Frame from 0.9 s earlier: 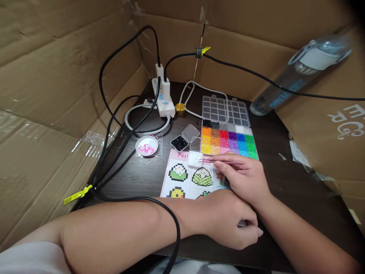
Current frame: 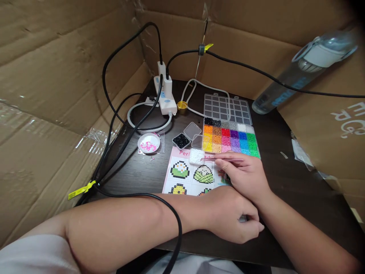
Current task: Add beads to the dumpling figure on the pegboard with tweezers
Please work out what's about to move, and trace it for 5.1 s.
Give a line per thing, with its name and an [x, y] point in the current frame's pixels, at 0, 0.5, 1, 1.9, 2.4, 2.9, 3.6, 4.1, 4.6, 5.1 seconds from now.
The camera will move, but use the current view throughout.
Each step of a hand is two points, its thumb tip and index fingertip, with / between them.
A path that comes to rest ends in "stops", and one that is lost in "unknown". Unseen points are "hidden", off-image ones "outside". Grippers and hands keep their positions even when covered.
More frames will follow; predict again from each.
pink tweezers: [222, 159] [222, 159] [222, 158] [272, 175] [269, 172] [271, 170] [222, 158] [222, 159] [224, 158] [248, 166]
right hand: [215, 160]/[211, 158] [214, 158]/[210, 157] [215, 159]/[211, 157] [263, 173]/[261, 170] [259, 171]/[257, 169] [266, 171]/[264, 167] [215, 160]/[207, 159] [212, 161]/[207, 158] [217, 157]/[212, 156] unknown

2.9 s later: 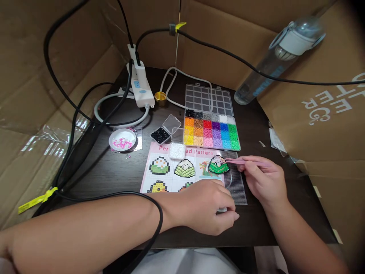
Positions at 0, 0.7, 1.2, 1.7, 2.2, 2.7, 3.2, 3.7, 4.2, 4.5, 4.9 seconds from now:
pink tweezers: [248, 161] [199, 153] [200, 154] [202, 153] [226, 160] [245, 165] [246, 165] [218, 150] [200, 154] stops
right hand: [243, 162]/[242, 159] [193, 156]/[184, 155] [191, 157]/[185, 155] [195, 153]/[189, 152] unknown

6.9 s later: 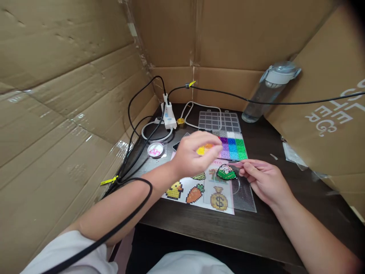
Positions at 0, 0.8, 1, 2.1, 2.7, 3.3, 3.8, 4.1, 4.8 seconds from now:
pink tweezers: [246, 165] [253, 163] [258, 165] [258, 167] [259, 168] [259, 169] [258, 168] [267, 150] [275, 147]
left hand: [223, 149]/[223, 150] [184, 132]/[187, 136] [184, 132]/[187, 135] [184, 132]/[186, 133] [184, 132]/[187, 137] [185, 133]/[188, 137] [185, 132]/[188, 134] [187, 133]/[189, 134] [177, 128]/[173, 137]
right hand: [243, 163]/[241, 162] [249, 162]/[247, 161] [255, 164]/[252, 163] [254, 169]/[251, 169] unknown

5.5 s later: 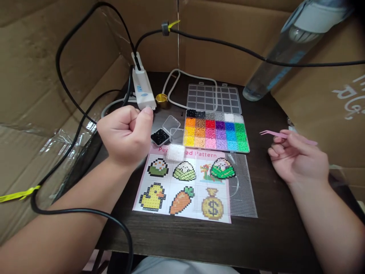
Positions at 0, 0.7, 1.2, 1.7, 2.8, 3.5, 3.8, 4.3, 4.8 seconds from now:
pink tweezers: [286, 137] [283, 137] [283, 131] [238, 143] [222, 143] [222, 143] [266, 138] [264, 174] [263, 174]
left hand: [151, 111]/[137, 137] [151, 115]/[134, 143] [151, 118]/[130, 142] [156, 120]/[130, 148] [160, 125]/[134, 149] [160, 126]/[133, 150] [159, 125]/[135, 148] [161, 124]/[141, 148] [159, 125]/[137, 147]
right hand: [286, 136]/[283, 132] [278, 135]/[277, 134] [269, 128]/[274, 122] [223, 145]/[220, 140] [217, 143]/[214, 145] [218, 142]/[215, 144] [254, 139]/[255, 136] [258, 174]/[255, 172] [255, 174]/[254, 173]

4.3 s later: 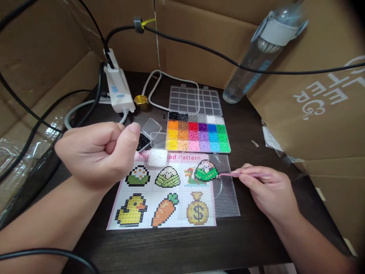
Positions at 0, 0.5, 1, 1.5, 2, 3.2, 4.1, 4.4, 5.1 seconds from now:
pink tweezers: [244, 174] [243, 174] [244, 175] [244, 174] [247, 174] [247, 171] [237, 167] stops
left hand: [137, 131]/[112, 159] [135, 131]/[107, 158] [134, 131]/[110, 157] [135, 132]/[114, 160] [132, 131]/[109, 158] [135, 129]/[108, 158] [139, 134]/[114, 163] [139, 134]/[113, 164] [139, 137]/[116, 167]
right hand: [239, 175]/[237, 173] [236, 175]/[235, 174] [237, 174]/[235, 173] [238, 175]/[236, 173] [242, 176]/[242, 174] [243, 172]/[243, 171] [229, 167]/[228, 166] stops

